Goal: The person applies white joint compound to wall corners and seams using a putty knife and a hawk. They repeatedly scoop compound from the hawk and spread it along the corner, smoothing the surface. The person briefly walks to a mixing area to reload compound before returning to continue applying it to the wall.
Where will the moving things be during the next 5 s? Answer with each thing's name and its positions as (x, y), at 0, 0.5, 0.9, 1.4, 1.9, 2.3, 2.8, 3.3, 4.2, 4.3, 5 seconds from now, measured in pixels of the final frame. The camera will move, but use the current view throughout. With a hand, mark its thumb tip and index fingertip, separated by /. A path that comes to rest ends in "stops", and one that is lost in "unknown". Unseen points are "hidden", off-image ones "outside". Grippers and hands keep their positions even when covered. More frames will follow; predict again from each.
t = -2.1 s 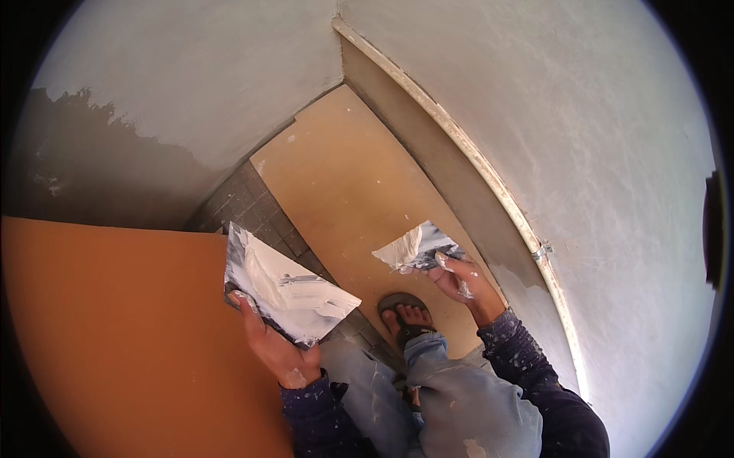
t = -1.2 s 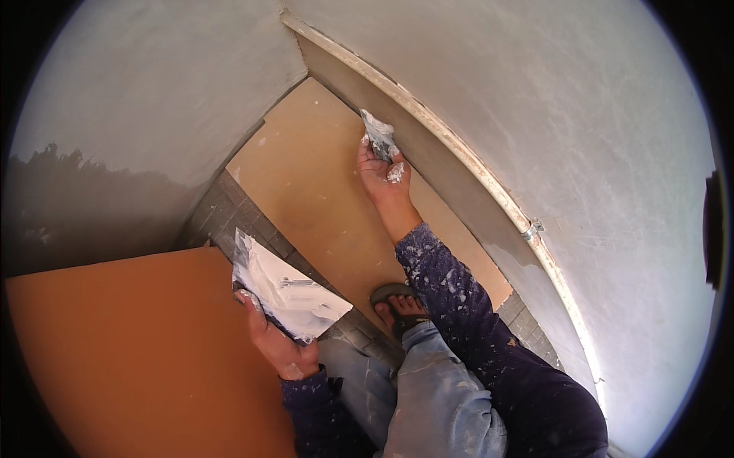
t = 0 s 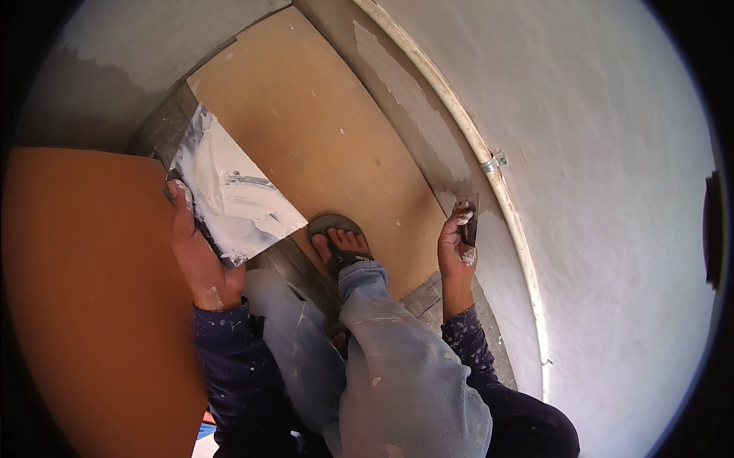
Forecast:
wide metal putty blade: (227, 192) (273, 208) (235, 207) (236, 211) (225, 218) (225, 217) (246, 216) (360, 226) (259, 151) (246, 153) (218, 251)
small metal putty blade: (471, 221) (325, 195) (331, 62) (344, 46) (415, 132) (451, 198) (464, 247) (430, 262) (357, 180) (360, 188) (334, 77)
left hand: (179, 186)/(208, 164) (228, 180)/(268, 166) (202, 190)/(227, 176) (202, 199)/(231, 180) (191, 212)/(214, 190) (196, 215)/(215, 195) (209, 203)/(242, 181) (313, 188)/(351, 177) (212, 144)/(228, 146) (190, 148)/(207, 147) (175, 250)/(184, 228)
right hand: (474, 224)/(467, 204) (326, 226)/(298, 204) (344, 67)/(337, 59) (351, 54)/(353, 46) (418, 136)/(419, 117) (450, 198)/(450, 179) (469, 253)/(464, 234) (421, 279)/(422, 291) (391, 238)/(349, 223) (388, 242)/(345, 228) (350, 89)/(342, 76)

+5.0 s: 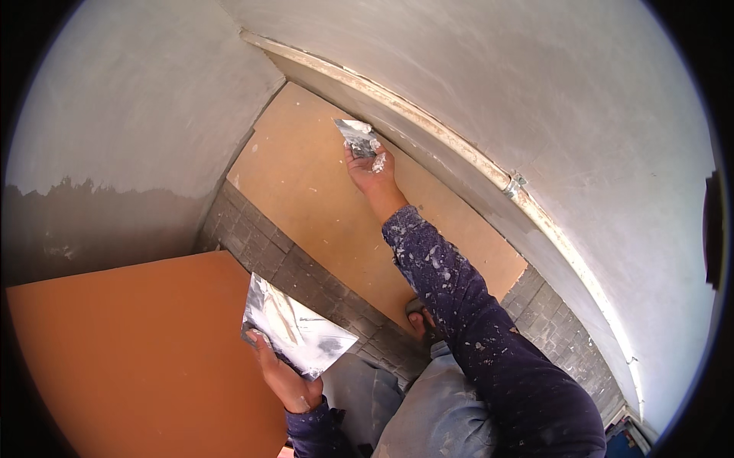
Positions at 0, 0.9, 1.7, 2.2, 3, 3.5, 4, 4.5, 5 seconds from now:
wide metal putty blade: (290, 327) (295, 336) (364, 315) (303, 324) (307, 344) (300, 341) (325, 340) (346, 320) (311, 334)
small metal putty blade: (358, 137) (428, 172) (467, 290) (360, 207) (377, 140) (457, 203) (506, 273) (392, 322) (351, 130)
left hand: (253, 334)/(259, 314) (253, 341)/(264, 315) (329, 304)/(353, 289) (273, 314)/(293, 307) (283, 337)/(295, 326) (279, 335)/(292, 325) (299, 335)/(318, 318) (314, 312)/(347, 301) (288, 327)/(303, 320)
right hand: (376, 143)/(365, 134) (441, 186)/(438, 175) (479, 312)/(471, 285) (376, 207)/(365, 195) (385, 152)/(382, 144) (462, 211)/(462, 203) (515, 278)/(511, 268) (422, 340)/(384, 352) (364, 137)/(357, 132)

